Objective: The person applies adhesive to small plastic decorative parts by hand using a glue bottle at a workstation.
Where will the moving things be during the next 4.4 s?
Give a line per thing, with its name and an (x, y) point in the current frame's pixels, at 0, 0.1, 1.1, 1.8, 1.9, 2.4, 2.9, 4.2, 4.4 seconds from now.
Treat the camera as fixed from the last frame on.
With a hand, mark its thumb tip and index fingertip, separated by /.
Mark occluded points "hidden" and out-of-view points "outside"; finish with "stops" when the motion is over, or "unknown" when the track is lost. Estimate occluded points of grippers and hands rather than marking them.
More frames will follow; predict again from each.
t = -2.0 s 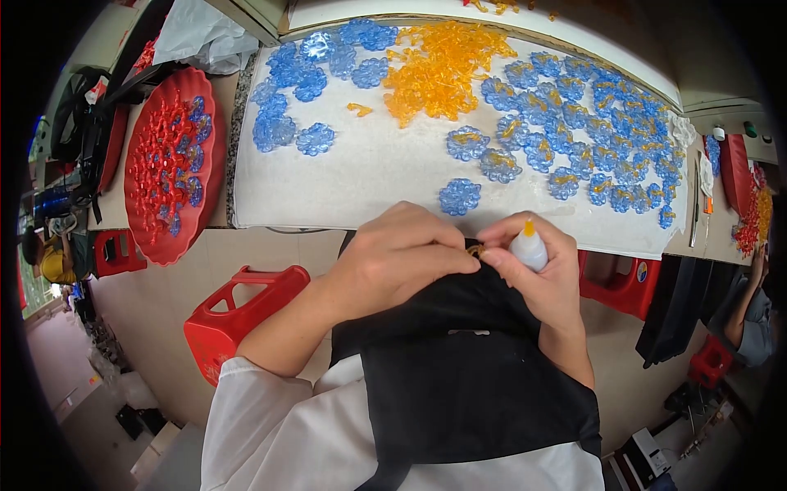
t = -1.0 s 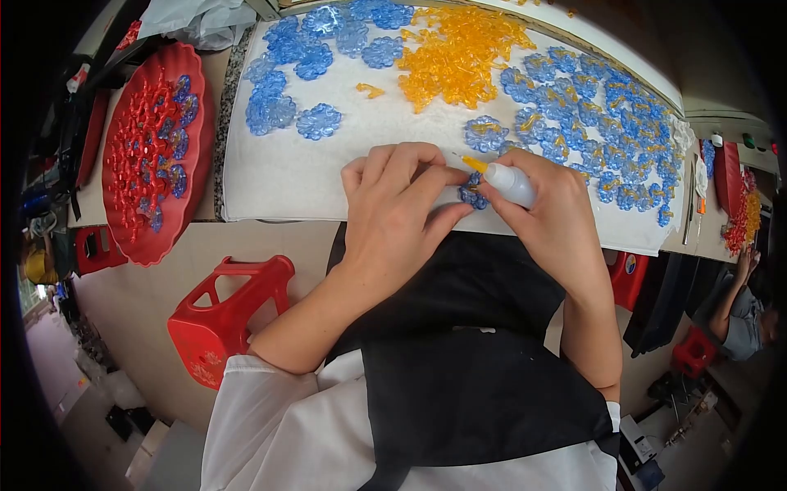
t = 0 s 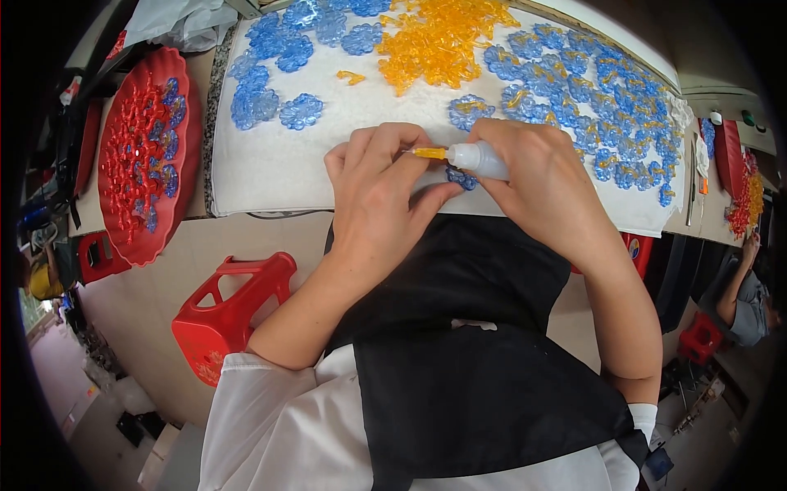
glue bottle with yellow nozzle: (480, 158) (479, 158) (485, 159) (501, 149) (552, 166) (548, 192) (507, 190) (484, 195) (486, 195)
blue plastic flower: (462, 176) (463, 175) (462, 175) (454, 154) stops
blue plastic flower: (301, 112) (301, 112) (301, 112) (301, 112) (301, 112) (404, 169) (412, 165) stops
left hand: (446, 191)/(434, 167) (447, 190)/(435, 167) (445, 189)/(437, 162) (439, 178)/(430, 145) (408, 161)/(396, 125) (404, 193)/(398, 140) (401, 189)/(392, 155) stops
right hand: (486, 170)/(486, 155) (487, 170)/(486, 154) (482, 171)/(486, 149) (479, 158)/(479, 133) (510, 164)/(517, 131) (538, 206)/(542, 169) (482, 211)/(518, 175) (452, 212)/(487, 178) (456, 210)/(490, 177)

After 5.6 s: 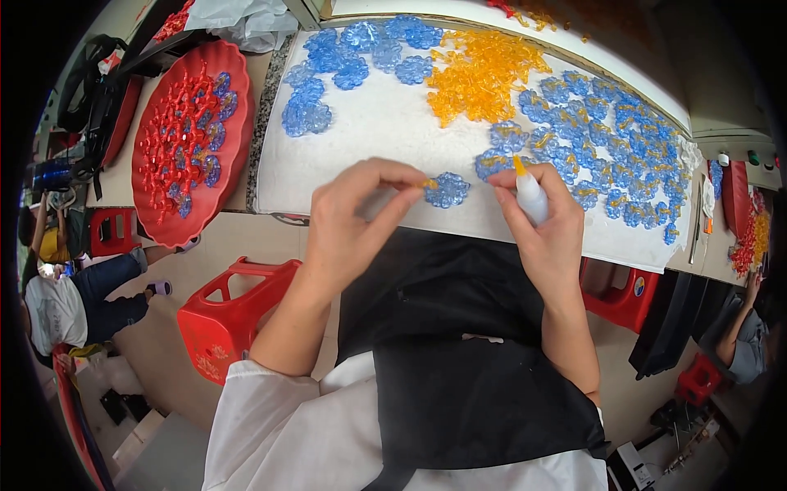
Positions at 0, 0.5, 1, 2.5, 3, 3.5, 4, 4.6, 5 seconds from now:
glue bottle with yellow nozzle: (530, 195) (526, 239) (521, 201) (501, 197) (506, 187) (495, 187) (488, 182) (507, 177) (518, 184)
blue plastic flower: (446, 189) (446, 189) (476, 208) (475, 205) (476, 203) (475, 206) (471, 202) (478, 201) (479, 194)
small yellow plastic piece: (429, 184) (479, 237) (476, 201) hidden hidden hidden hidden hidden (481, 199)
left hand: (410, 191)/(413, 178) (460, 251)/(460, 231) (464, 226)/(466, 194) (468, 221)/(466, 192) (468, 221)/(465, 190) (466, 218)/(461, 191) stops
right hand: (501, 194)/(509, 186) (479, 244)/(483, 232) (489, 204)/(498, 196) (488, 201)/(503, 192) (490, 195)/(503, 183) (483, 191)/(499, 186) (486, 192)/(497, 186) (489, 190)/(500, 173) (494, 190)/(506, 180)

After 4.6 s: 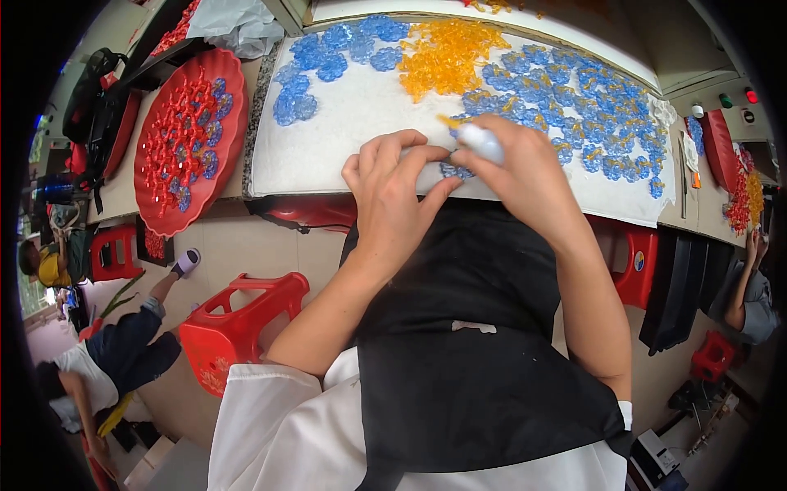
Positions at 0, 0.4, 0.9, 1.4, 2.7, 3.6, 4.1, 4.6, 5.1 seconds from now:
glue bottle with yellow nozzle: (480, 141) (492, 148) (471, 149) (501, 148) (658, 260) (705, 329) (732, 312) (742, 266) (723, 187)
blue plastic flower: (456, 168) (458, 162) (451, 168) (452, 152) hidden (402, 121) stops
red scalloped tray of ornaments: (191, 141) (191, 141) (191, 141) (191, 141) (464, 104) (764, 281) hidden hidden hidden
left hand: (447, 184)/(438, 158) (448, 182)/(438, 156) (448, 184)/(441, 157) (448, 171)/(439, 145) (328, 158)/(350, 88) (683, 234)/(678, 195) (630, 239)/(647, 210) (663, 206)/(665, 186) (624, 207)/(625, 194)
right hand: (465, 155)/(473, 139) (470, 156)/(481, 147) (459, 156)/(470, 142) (476, 154)/(482, 134) (657, 243)/(648, 216) (714, 318)/(715, 312) (744, 300)/(741, 302) (742, 247)/(743, 246) (716, 179)/(725, 180)

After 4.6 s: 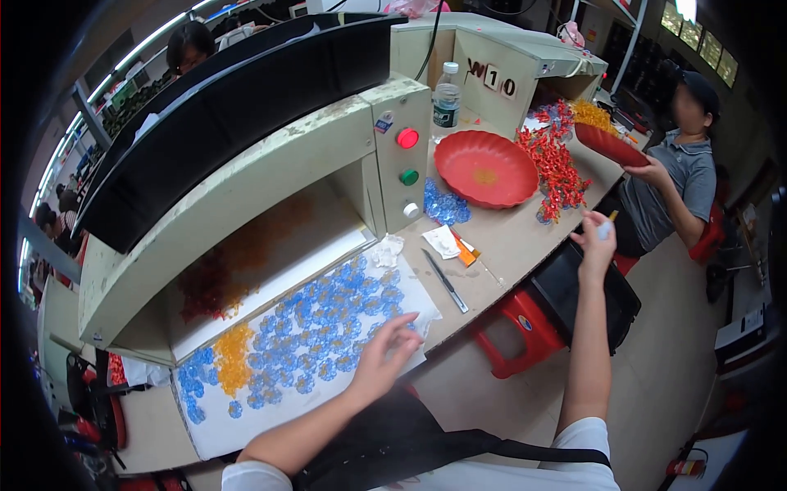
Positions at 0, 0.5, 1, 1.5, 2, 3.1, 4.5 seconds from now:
glue bottle with yellow nozzle: (604, 230) (524, 201) (551, 362) (338, 450) (354, 435) (340, 403) (334, 397)
red scalloped tray with gold emblem: (486, 169) (492, 169) (435, 288) (184, 420) (174, 425) (166, 431) (166, 431)
left hand: (413, 343)/(414, 319) (370, 381)/(374, 365) (281, 392)/(286, 353) (156, 460)/(158, 448) (146, 447)/(149, 443) (213, 264)/(205, 246) (195, 275)/(191, 266)
right hand: (587, 218)/(590, 212) (512, 204)/(519, 194) (522, 353)/(531, 351) (317, 444)/(316, 439) (336, 431)/(332, 427) (332, 411)/(329, 390) (326, 405)/(325, 382)

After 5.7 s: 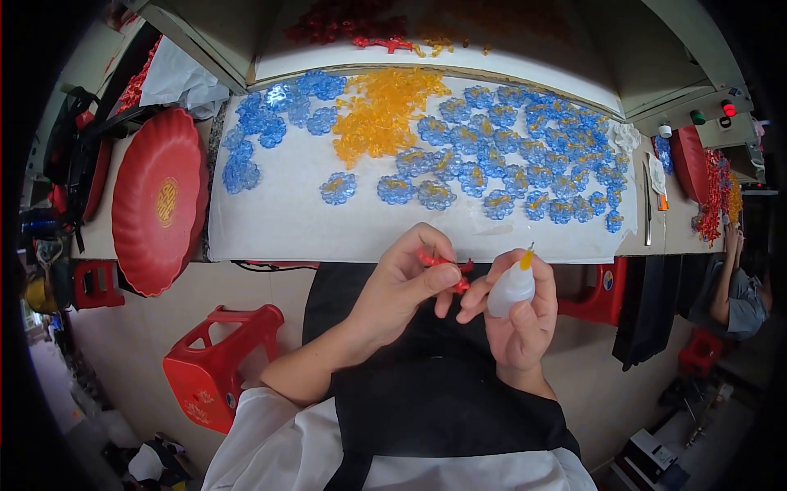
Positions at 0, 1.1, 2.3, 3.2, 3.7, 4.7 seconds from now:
glue bottle with yellow nozzle: (512, 287) (598, 268) (545, 322) (529, 328) (528, 332) hidden
red plastic figurine: (443, 270) (229, 204) (456, 269) (457, 271) stops
left hand: (449, 273)/(449, 261) (242, 199)/(235, 195) (444, 273)/(456, 258) (446, 275)/(459, 260) stops
right hand: (517, 307)/(511, 241) (605, 280)/(611, 238) (518, 350)/(564, 311) (483, 351)/(545, 321) (479, 353)/(542, 324) unknown

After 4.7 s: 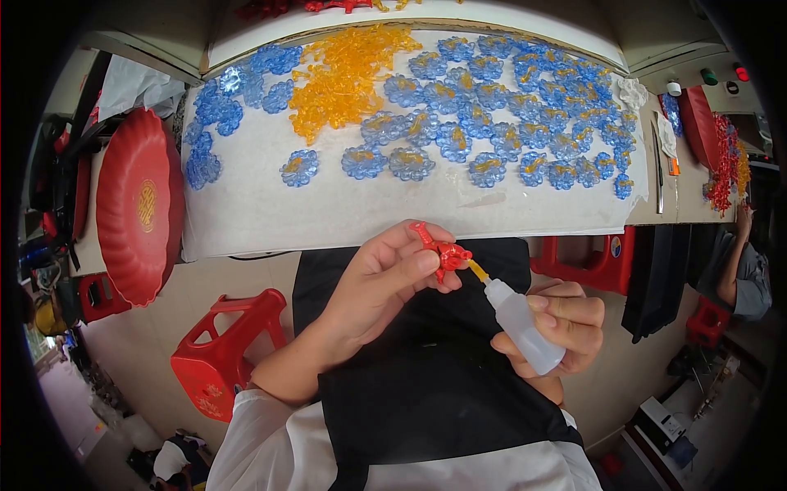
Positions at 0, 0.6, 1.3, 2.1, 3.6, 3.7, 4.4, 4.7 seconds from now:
glue bottle with yellow nozzle: hidden (523, 326) (533, 327) hidden (630, 288) (632, 288) (629, 273) (649, 265)
red plastic figurine: (446, 253) (448, 251) (450, 249) (247, 170) (241, 173) stops
crumpled white tissue: (631, 92) (631, 92) (631, 92) (631, 92) (631, 92) (631, 92) (616, 83) (677, 138)

